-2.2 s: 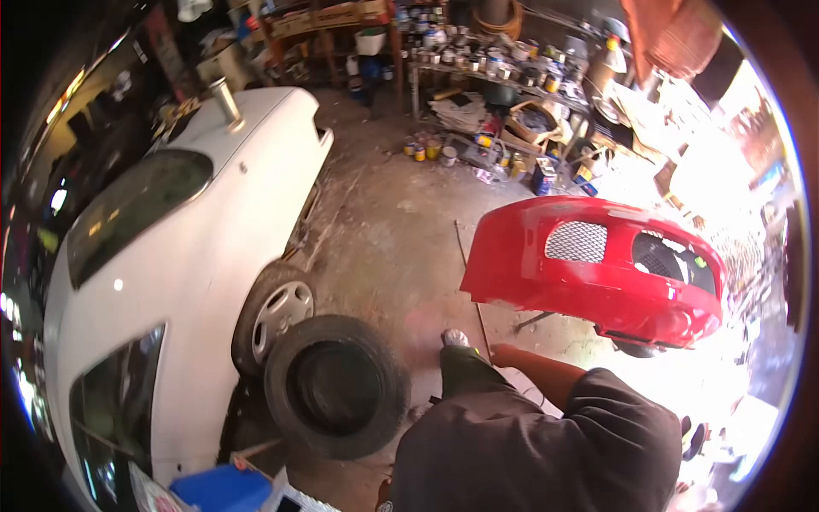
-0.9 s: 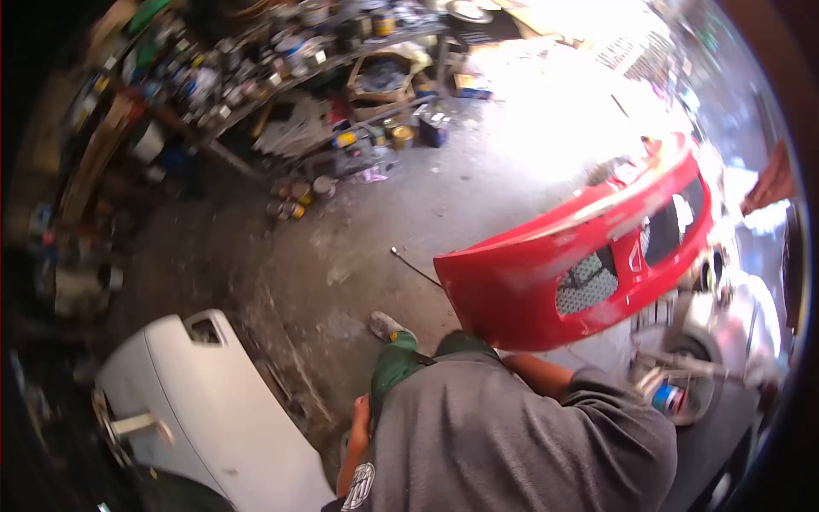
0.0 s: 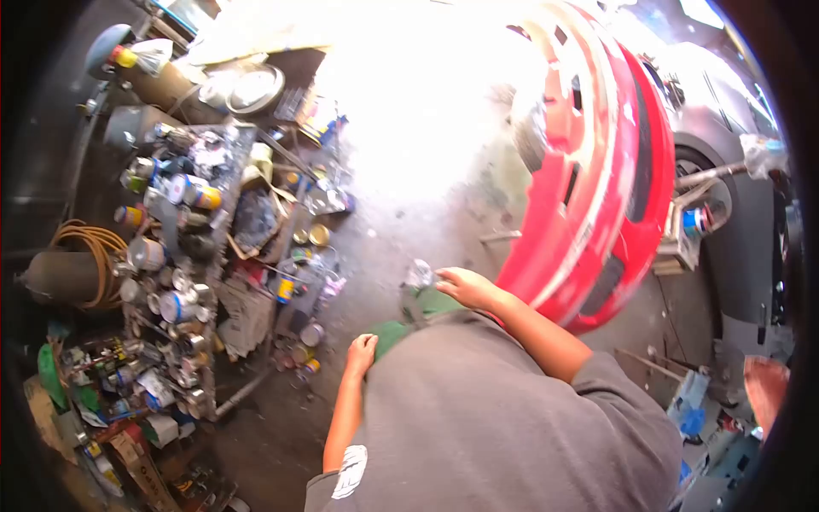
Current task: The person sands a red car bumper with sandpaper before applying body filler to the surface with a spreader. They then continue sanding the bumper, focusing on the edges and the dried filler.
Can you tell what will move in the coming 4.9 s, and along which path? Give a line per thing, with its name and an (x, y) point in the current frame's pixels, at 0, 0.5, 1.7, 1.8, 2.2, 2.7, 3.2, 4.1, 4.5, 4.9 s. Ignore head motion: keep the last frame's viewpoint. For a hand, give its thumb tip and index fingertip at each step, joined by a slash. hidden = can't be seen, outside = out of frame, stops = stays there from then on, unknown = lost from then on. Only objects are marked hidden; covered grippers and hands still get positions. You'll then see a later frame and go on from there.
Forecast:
flat rectangular metal spreader: hidden hidden outside (396, 11) (530, 123) (577, 310) (584, 284) (585, 273) (579, 293) (574, 291)
left hand: (375, 335)/(370, 335) (298, 92)/(297, 91) outside (389, 3)/(393, 7) (490, 123)/(522, 121) (573, 217)/(572, 203) (584, 219)/(574, 213) (583, 217)/(566, 215) stops
right hand: (440, 288)/(441, 275) (477, 231)/(484, 227) (429, 105)/(450, 110) (429, 64)/(459, 67) (516, 120)/(510, 122) (562, 304)/(568, 300) (583, 288)/(586, 288) (587, 280)/(586, 287) (580, 292)/(578, 298) (576, 295)/(574, 303)

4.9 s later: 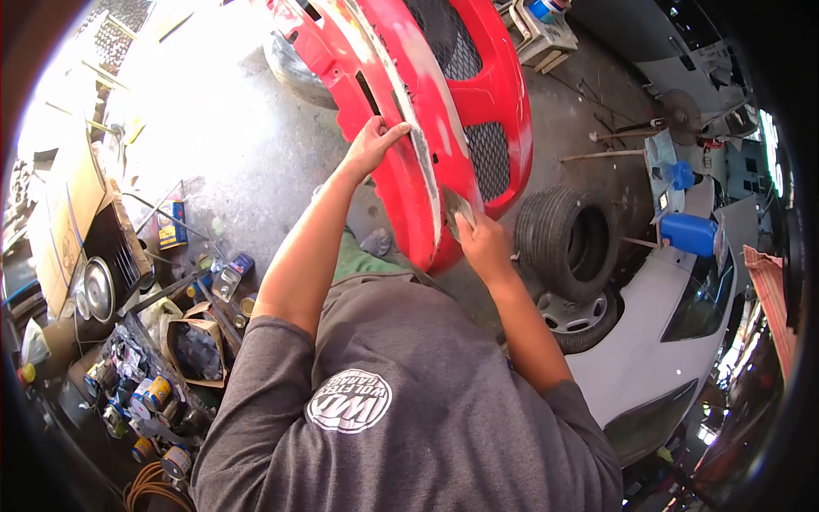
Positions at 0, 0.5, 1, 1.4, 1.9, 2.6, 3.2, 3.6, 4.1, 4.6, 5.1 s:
flat rectangular metal spreader: (457, 211) (464, 214) (449, 209) (455, 222) (456, 232) (460, 237) (455, 194) (455, 182) (438, 151) (460, 164) (464, 199)
left hand: (408, 125)/(389, 134) (406, 126)/(391, 134) (409, 125)/(391, 133) (409, 126)/(389, 135) (406, 124)/(389, 133) (406, 125)/(390, 134) (398, 117)/(388, 132) (396, 114)/(384, 133) (396, 116)/(387, 133) (397, 116)/(387, 134) (433, 198)/(427, 178)
right hand: (461, 216)/(467, 221) (466, 217)/(471, 223) (457, 216)/(461, 222) (457, 231)/(463, 235) (461, 240)/(464, 247) (458, 237)/(460, 243) (455, 202)/(460, 209) (456, 183)/(461, 190) (444, 164)/(448, 166) (457, 164)/(459, 154) (460, 199)/(454, 198)

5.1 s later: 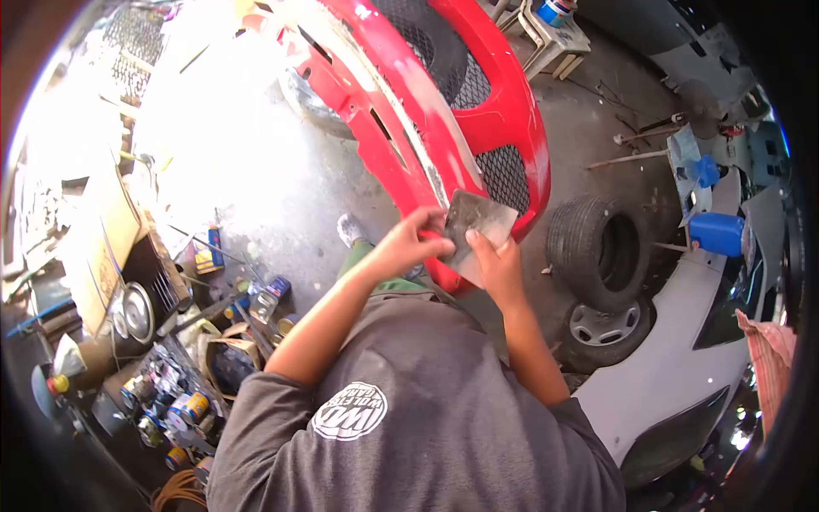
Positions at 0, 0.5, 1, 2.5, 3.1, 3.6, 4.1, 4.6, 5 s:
flat rectangular metal spreader: (477, 233) (453, 195) (435, 137) (400, 108) (399, 116) (401, 113) (404, 165) (398, 200) (427, 213)
left hand: (447, 234)/(442, 213) (365, 191)/(364, 182) (387, 131)/(397, 134) (389, 125)/(398, 137) (389, 124)/(398, 137) (390, 125)/(399, 137) (380, 132)/(387, 144) (375, 213)/(380, 218) (365, 165)/(370, 171)
right hand: (472, 234)/(468, 232) (449, 200)/(456, 201) (437, 145)/(444, 139) (412, 114)/(422, 120) (412, 125)/(422, 130) (411, 124)/(421, 131) (407, 173)/(416, 171) (393, 197)/(394, 201) (420, 213)/(432, 213)

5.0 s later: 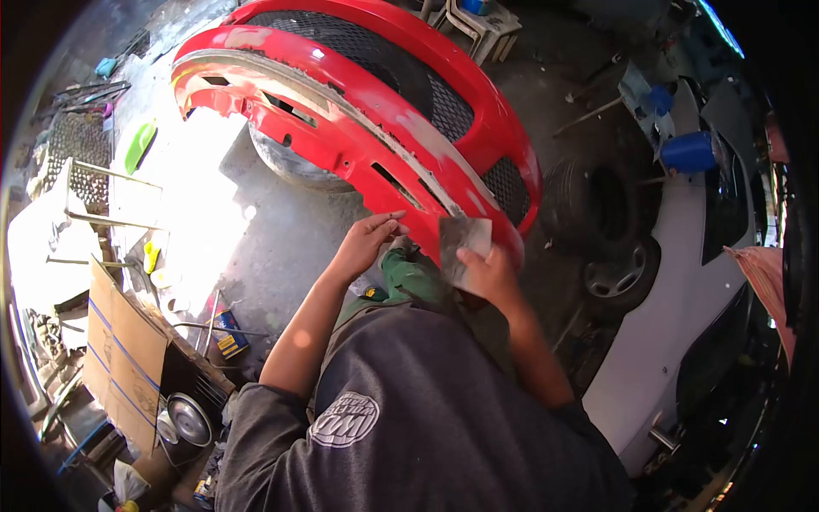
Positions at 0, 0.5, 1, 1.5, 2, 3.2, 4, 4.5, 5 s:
flat rectangular metal spreader: (465, 248) (448, 194) (444, 189) (432, 197) (446, 177) (409, 145) (400, 136) (401, 132) (385, 122)
left hand: (399, 224)/(403, 227) (399, 235)/(385, 241) (398, 234)/(397, 233) (396, 218)/(394, 221) (391, 185)/(394, 188) (398, 175)/(408, 181) stops
right hand: (460, 251)/(466, 246) (447, 202)/(454, 205) (444, 196)/(448, 196) (431, 205)/(435, 198) (443, 186)/(449, 180) (414, 152)/(421, 154) (404, 141)/(409, 131) (397, 134)/(403, 127) (385, 126)/(395, 123)

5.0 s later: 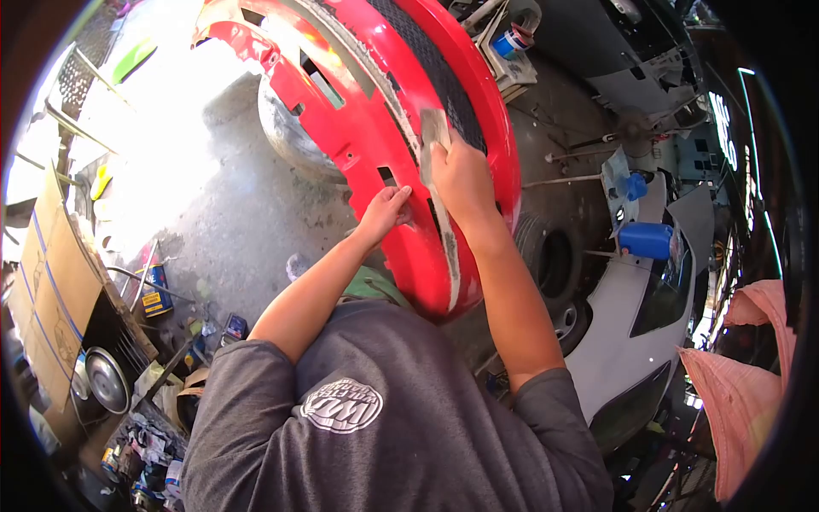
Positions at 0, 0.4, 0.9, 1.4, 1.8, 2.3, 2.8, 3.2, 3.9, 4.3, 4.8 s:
flat rectangular metal spreader: (435, 138) (435, 145) (421, 253) (466, 313) (499, 334) (478, 320) (451, 280) (445, 276) (447, 280) (460, 297) (475, 316)
left hand: (408, 186)/(411, 197) (408, 188)/(413, 198) (378, 202)/(388, 200) (416, 316)/(410, 322) (421, 329)/(421, 319) (419, 275)/(409, 256) (397, 262)/(385, 265) (397, 267)/(401, 277) (396, 267)/(400, 277) (396, 268)/(400, 276) (389, 205)/(388, 203)
right hand: (435, 142)/(441, 143) (427, 146)/(433, 151) (415, 250)/(416, 246) (467, 310)/(461, 306) (498, 332)/(495, 326) (478, 325)/(482, 318) (457, 288)/(461, 278) (449, 281)/(449, 268) (454, 289)/(449, 280) (488, 372)/(490, 369) (474, 323)/(483, 312)

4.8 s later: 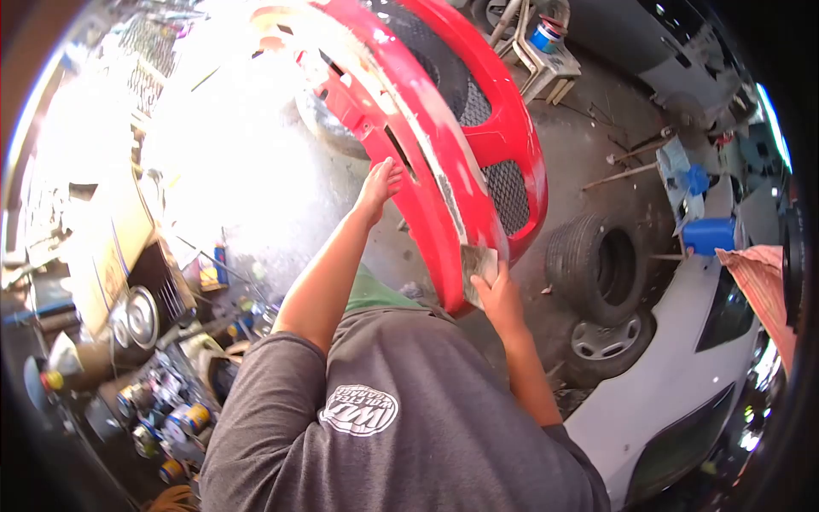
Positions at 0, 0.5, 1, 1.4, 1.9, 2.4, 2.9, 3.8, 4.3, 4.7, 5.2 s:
flat rectangular metal spreader: (479, 271) (453, 226) (447, 221) (443, 211) (446, 212) (434, 186) (438, 192) (429, 199) (433, 222) (435, 180) (434, 175)
left hand: (389, 158)/(396, 163) (391, 124)/(416, 150) (395, 123)/(416, 147) (394, 123)/(415, 146) (396, 121)/(414, 151) (395, 124)/(412, 151) (396, 123)/(411, 152) (391, 137)/(400, 150) (399, 202)/(401, 201) (395, 180)/(392, 178) (386, 185)/(386, 174)
right hand: (476, 278)/(491, 269) (449, 229)/(457, 237) (440, 224)/(445, 225) (441, 220)/(446, 217) (441, 213)/(446, 208) (432, 195)/(437, 191) (434, 190)/(438, 186) (420, 200)/(432, 197) (426, 217)/(436, 213) (426, 187)/(434, 186) (427, 185)/(434, 185)

